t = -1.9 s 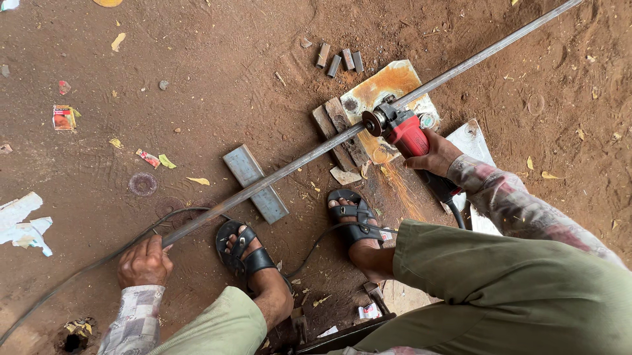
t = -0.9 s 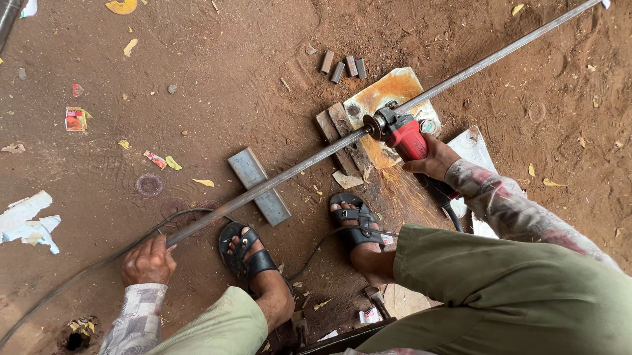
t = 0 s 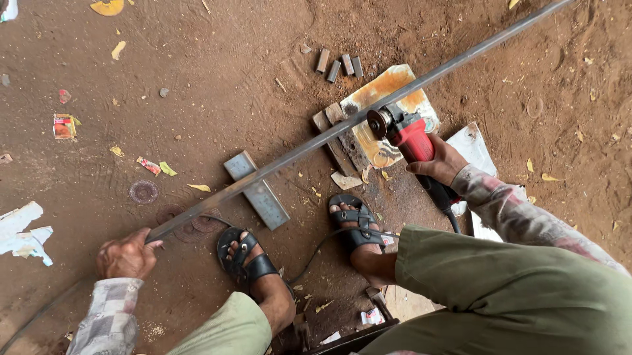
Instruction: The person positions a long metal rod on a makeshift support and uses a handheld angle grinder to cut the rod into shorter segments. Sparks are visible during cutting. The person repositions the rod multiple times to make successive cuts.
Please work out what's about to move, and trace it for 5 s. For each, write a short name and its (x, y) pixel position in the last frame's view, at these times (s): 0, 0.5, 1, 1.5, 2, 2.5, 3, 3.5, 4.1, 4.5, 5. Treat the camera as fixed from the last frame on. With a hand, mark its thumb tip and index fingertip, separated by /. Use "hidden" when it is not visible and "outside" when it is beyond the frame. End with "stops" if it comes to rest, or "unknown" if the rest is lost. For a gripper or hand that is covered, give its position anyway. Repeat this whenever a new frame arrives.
red and black angle grinder: (416, 146) (410, 150) (409, 151) (406, 145) (401, 141) (406, 146) (405, 144) (417, 146) (411, 158) stops
long square metal rod: (361, 116) (378, 115) (378, 115) (379, 118) (379, 119) (378, 118) (380, 119) (383, 117) (384, 119) stops
right hand: (408, 173)/(416, 143) (404, 175)/(412, 145) (404, 175)/(412, 146) (401, 169)/(407, 144) (395, 165)/(404, 141) (400, 171)/(408, 147) (399, 169)/(405, 143) (408, 168)/(415, 143) (405, 182)/(415, 155) (404, 184)/(412, 160) (403, 184)/(412, 160)

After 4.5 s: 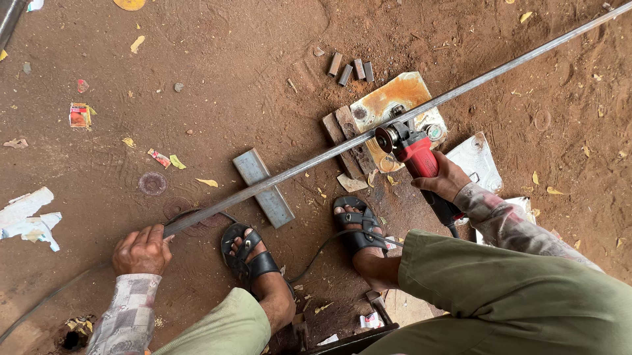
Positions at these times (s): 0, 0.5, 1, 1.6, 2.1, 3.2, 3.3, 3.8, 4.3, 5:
red and black angle grinder: (422, 161) (421, 162) (417, 158) (416, 161) (417, 162) (413, 155) (413, 153) (412, 151) (453, 135) (483, 127)
long square metal rod: (395, 121) (394, 124) (394, 126) (394, 127) (394, 126) (397, 126) (398, 125) (396, 129) (507, 70) (507, 70)
shorter square metal rod segment: hidden hidden hidden hidden hidden hidden hidden hidden (265, 168) (270, 181)
left hand: (161, 237)/(158, 227) (159, 238)/(156, 228) (160, 236)/(156, 227) (160, 235)/(157, 228) (161, 236)/(157, 229) (161, 234)/(159, 226) (162, 234)/(159, 226) (161, 232)/(158, 223) (191, 245)/(191, 234) (190, 256)/(182, 253)
right hand: (413, 185)/(422, 161) (412, 186)/(422, 162) (408, 181)/(417, 154) (408, 183)/(417, 157) (408, 183)/(419, 158) (406, 178)/(418, 150) (405, 175)/(417, 145) (406, 177)/(416, 150) (444, 156)/(449, 136) (475, 140)/(475, 133)

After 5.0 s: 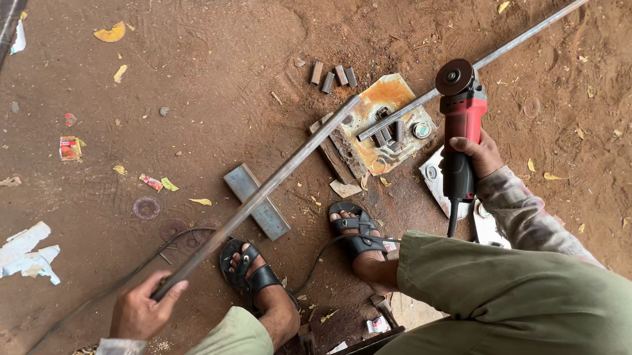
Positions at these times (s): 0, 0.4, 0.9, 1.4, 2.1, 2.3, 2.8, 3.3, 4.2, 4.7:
red and black angle grinder: (462, 126) (472, 116) (474, 119) (456, 128) (455, 133) (496, 119) (519, 127) (508, 118) (420, 161) (411, 159)
long square metal rod: (474, 67) (474, 67) (474, 67) (474, 67) (474, 67) (474, 67) (506, 56) (520, 98) (494, 115) (494, 115)
shorter square metal rod segment: (257, 197) (300, 217) (204, 106) (294, 173) (287, 169) (304, 159) (304, 159) (304, 159) (274, 188) (270, 192)
left hand: (181, 281)/(174, 278) (233, 289)/(230, 292) (202, 220)/(206, 228) (234, 254)/(226, 250) (204, 237)/(190, 211) (266, 229)/(254, 212) (379, 132)/(375, 128) (406, 191)/(400, 188) (288, 179)/(288, 168) (304, 171)/(291, 174)
right hand: (455, 141)/(455, 133) (464, 131)/(463, 122) (463, 130)/(466, 116) (448, 147)/(452, 129) (450, 146)/(447, 130) (493, 134)/(481, 126) (522, 138)/(506, 131) (513, 133)/(494, 126) (413, 183)/(422, 149) (404, 181)/(412, 145)

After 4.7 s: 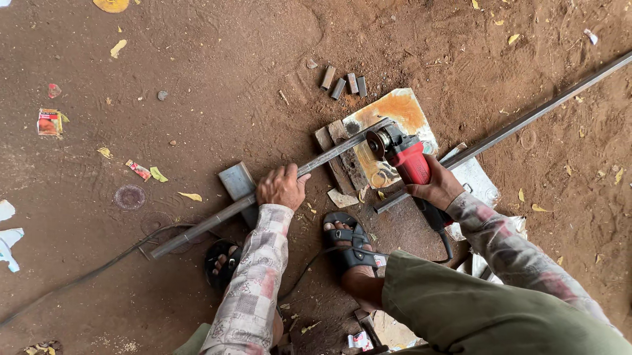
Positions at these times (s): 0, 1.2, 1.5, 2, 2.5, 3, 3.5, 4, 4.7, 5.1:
red and black angle grinder: (414, 170) (412, 162) (410, 158) (408, 156) (407, 156) (408, 157) (406, 157) (405, 157) (416, 166) (412, 167)
right hand: (406, 191)/(416, 156) (405, 186)/(413, 155) (407, 180)/(413, 152) (404, 179)/(410, 153) (401, 180)/(410, 152) (399, 180)/(407, 149) (399, 180)/(409, 150) (399, 179)/(411, 150) (407, 191)/(414, 161) (405, 190)/(416, 160)

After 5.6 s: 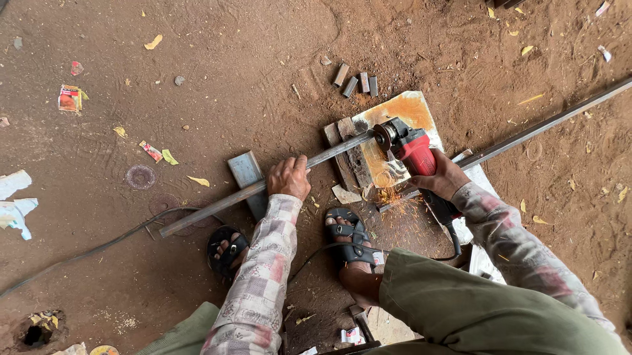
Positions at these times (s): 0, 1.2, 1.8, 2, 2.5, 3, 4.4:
red and black angle grinder: (419, 161) (416, 155) (414, 158) (414, 157) (424, 173) (419, 172) (415, 160)
left hand: (301, 168)/(301, 154) (299, 169)/(300, 155) (297, 168)/(300, 155) (301, 168)/(301, 156) (306, 181)/(299, 174) (300, 172)/(301, 162) (296, 171)/(298, 161)

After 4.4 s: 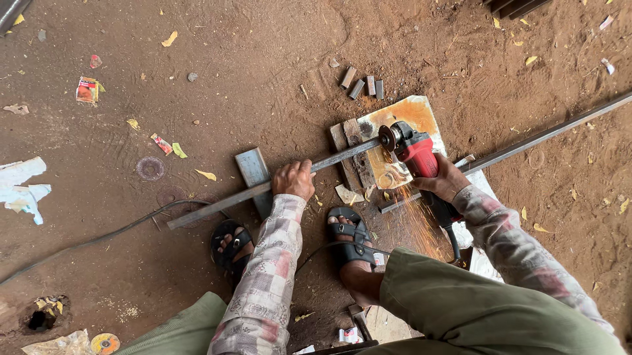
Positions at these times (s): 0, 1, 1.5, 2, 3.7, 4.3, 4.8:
red and black angle grinder: (422, 163) (425, 166) (426, 166) (423, 170) (390, 136) (423, 153) (450, 173)
shorter square metal rod segment: (286, 179) (287, 179) (287, 174) (286, 176) (270, 167) (285, 172) (288, 172)
left hand: (303, 170)/(305, 160) (317, 178)/(303, 173) (311, 169)/(309, 159) (308, 170)/(307, 157) (294, 165)/(291, 153) (308, 164)/(308, 154) (330, 160)/(325, 160)
right hand: (414, 185)/(422, 160) (415, 184)/(425, 154) (418, 189)/(428, 162) (416, 191)/(426, 162) (379, 157)/(384, 126) (415, 178)/(425, 150) (443, 185)/(449, 167)

